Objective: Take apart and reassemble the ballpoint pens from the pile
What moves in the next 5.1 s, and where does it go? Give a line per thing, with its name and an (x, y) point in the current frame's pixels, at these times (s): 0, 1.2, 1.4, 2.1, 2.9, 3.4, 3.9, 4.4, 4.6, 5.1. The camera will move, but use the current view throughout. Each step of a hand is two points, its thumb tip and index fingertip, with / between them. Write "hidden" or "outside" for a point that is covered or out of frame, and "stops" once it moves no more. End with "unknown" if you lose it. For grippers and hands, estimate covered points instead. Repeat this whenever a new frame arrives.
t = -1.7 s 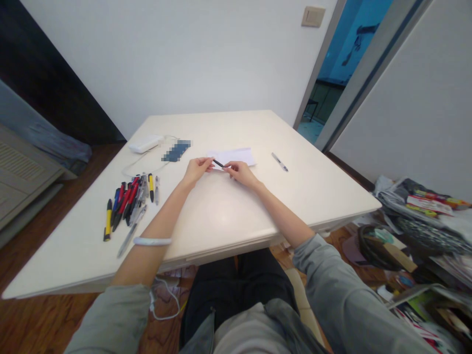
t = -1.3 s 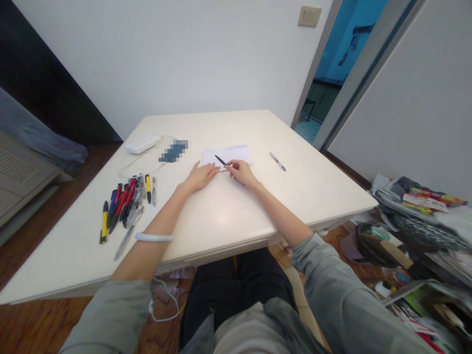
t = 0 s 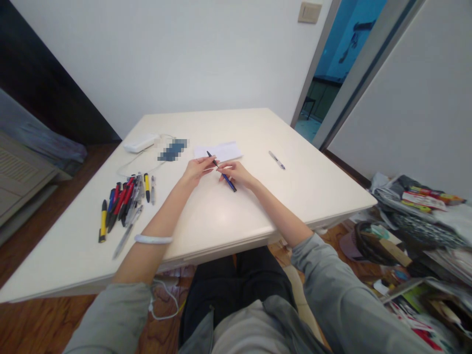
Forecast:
blue pen barrel: (229, 182) (237, 180) (245, 176) (248, 175) (251, 178) stops
black pen grip section: (211, 157) (223, 173) (233, 171) (245, 165) stops
thin ink refill: (218, 168) (228, 160) (238, 158) (243, 159) (243, 162) (247, 161) (250, 159) stops
left hand: (218, 156)/(215, 159) (230, 169)/(222, 169) (238, 168)/(229, 163) (240, 165)/(236, 166) (242, 155)/(241, 161) (243, 160)/(240, 165) (243, 162)/(243, 162) (247, 164)/(249, 165) (247, 167)/(247, 168) (245, 162)/(246, 164)
right hand: (216, 169)/(216, 171) (230, 166)/(229, 169) (239, 162)/(237, 165) (243, 162)/(242, 165) (243, 166)/(245, 169) (248, 167)/(249, 168) (249, 165)/(250, 167) stops

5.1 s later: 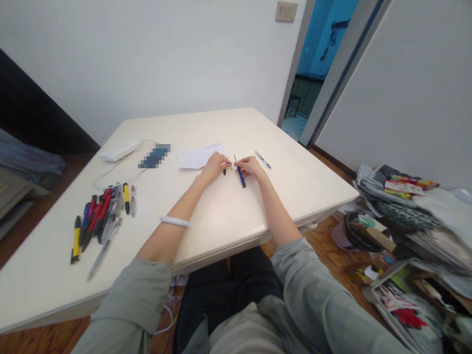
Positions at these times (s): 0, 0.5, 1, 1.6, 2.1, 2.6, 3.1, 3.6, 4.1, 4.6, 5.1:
blue pen barrel: (241, 177) (241, 179) (248, 176) (247, 175) (245, 170) (243, 168) (238, 164) (241, 161) (244, 162) stops
thin ink refill: (235, 159) (233, 159) (235, 164) (240, 169) stops
left hand: (232, 165)/(233, 166) (237, 153)/(233, 158) (236, 157)/(232, 161) (235, 160)/(234, 162) (217, 163)/(215, 162) (225, 169)/(222, 169) (225, 161)/(224, 164) (225, 164)/(227, 164) (231, 164)/(234, 159) (234, 161)/(239, 157) (237, 161)/(241, 158)
right hand: (236, 164)/(236, 167) (233, 168)/(235, 167) (238, 167)/(242, 166) (240, 164)/(242, 164) (238, 159)/(237, 159) (235, 160)/(234, 159) (231, 156)/(229, 158) (240, 163)/(236, 159) (244, 165)/(243, 161) stops

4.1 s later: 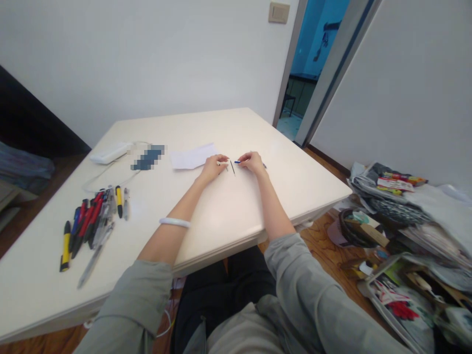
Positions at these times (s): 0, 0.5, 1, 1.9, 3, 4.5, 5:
left hand: (227, 165)/(230, 160) (230, 162)/(235, 158) (233, 162)/(236, 158) (236, 163)/(238, 161) (221, 169)/(216, 169) stops
right hand: (239, 165)/(238, 162) (244, 163)/(241, 160) (242, 165)/(241, 163) (242, 161)/(242, 161) (249, 160)/(248, 160) (232, 166)/(230, 165) (232, 168)/(235, 163)

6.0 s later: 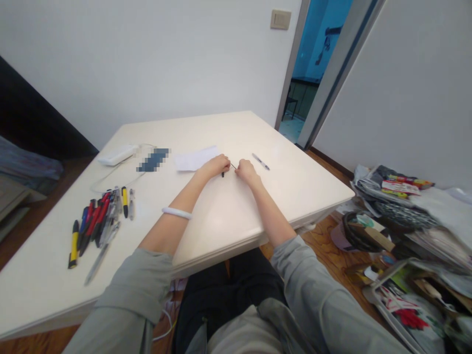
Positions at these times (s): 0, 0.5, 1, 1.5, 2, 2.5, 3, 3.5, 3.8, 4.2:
thin ink refill: (233, 166) (230, 160) (221, 163) (218, 164) (218, 165) (218, 167) (218, 168) (217, 166) stops
left hand: (226, 169)/(228, 172) (225, 164)/(223, 165) (219, 169)/(217, 167) (216, 168)/(212, 168) (215, 167)/(212, 168) (214, 166)/(211, 169) (215, 167)/(212, 168) (219, 165)/(216, 165) (218, 163)/(215, 167) (211, 160)/(208, 163)
right hand: (238, 171)/(237, 168) (235, 164)/(231, 162) (230, 166)/(224, 166) (225, 167)/(225, 168) (226, 168)/(226, 169) (226, 169)/(226, 170) (224, 170)/(225, 171) (213, 167)/(218, 167) (213, 170)/(219, 168) (242, 162)/(241, 161)

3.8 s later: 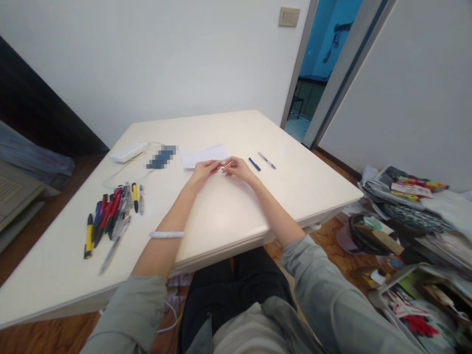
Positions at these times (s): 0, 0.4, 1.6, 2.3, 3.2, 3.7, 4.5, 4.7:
blue pen barrel: (254, 164) (251, 160) (251, 160) (236, 159) (230, 159) (231, 160) (221, 164) (219, 163)
thin ink refill: (222, 164) (220, 164) (220, 166) (218, 165) (216, 167) (217, 167) (211, 161) (211, 160)
left hand: (224, 161)/(221, 165) (218, 158)/(214, 161) (217, 158)/(216, 162) (223, 160)/(223, 164) (221, 162)/(219, 165) (221, 164)/(220, 164) (216, 156)/(214, 157) (218, 156)/(215, 158)
right hand: (219, 168)/(225, 166) (248, 161)/(247, 159) (249, 166)/(246, 166) (221, 157)/(223, 161) (218, 164)/(217, 163) (219, 165)/(219, 163) (215, 164)/(223, 164) (214, 163)/(221, 164)

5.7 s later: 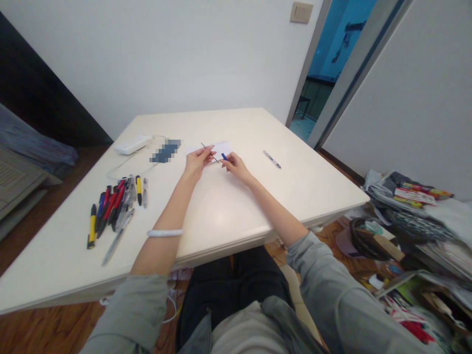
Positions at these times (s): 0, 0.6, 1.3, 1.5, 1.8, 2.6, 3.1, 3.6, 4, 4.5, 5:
blue pen barrel: (225, 158) (222, 162) (225, 160) (224, 159) (223, 160) (238, 154) (237, 154) (234, 156) (232, 159) (230, 161) (229, 162)
black pen grip section: (234, 169) (234, 169) (234, 169) (234, 169) (234, 169) (234, 169) (232, 167) (220, 159) (207, 149) (209, 150) (218, 154)
thin ink refill: (210, 153) (209, 151) (215, 152) (215, 150) (216, 151) (230, 145) (230, 145) (227, 149) (223, 152) (220, 155) hidden
left hand: (214, 146)/(213, 148) (214, 143)/(213, 147) (223, 151)/(224, 155) (223, 149)/(224, 153) (218, 145)/(220, 151) (232, 162)/(225, 166) (232, 169)/(229, 166) (224, 160)/(221, 160) (207, 145)/(206, 147) (209, 145)/(209, 147) (221, 151)/(219, 153)
right hand: (216, 159)/(226, 161) (213, 163)/(222, 165) (217, 159)/(221, 165) (217, 158)/(221, 164) (217, 160)/(221, 165) (232, 153)/(234, 157) (231, 153)/(234, 158) (229, 157)/(231, 160) (227, 161)/(229, 163) (227, 164)/(227, 166) (222, 163)/(229, 163)

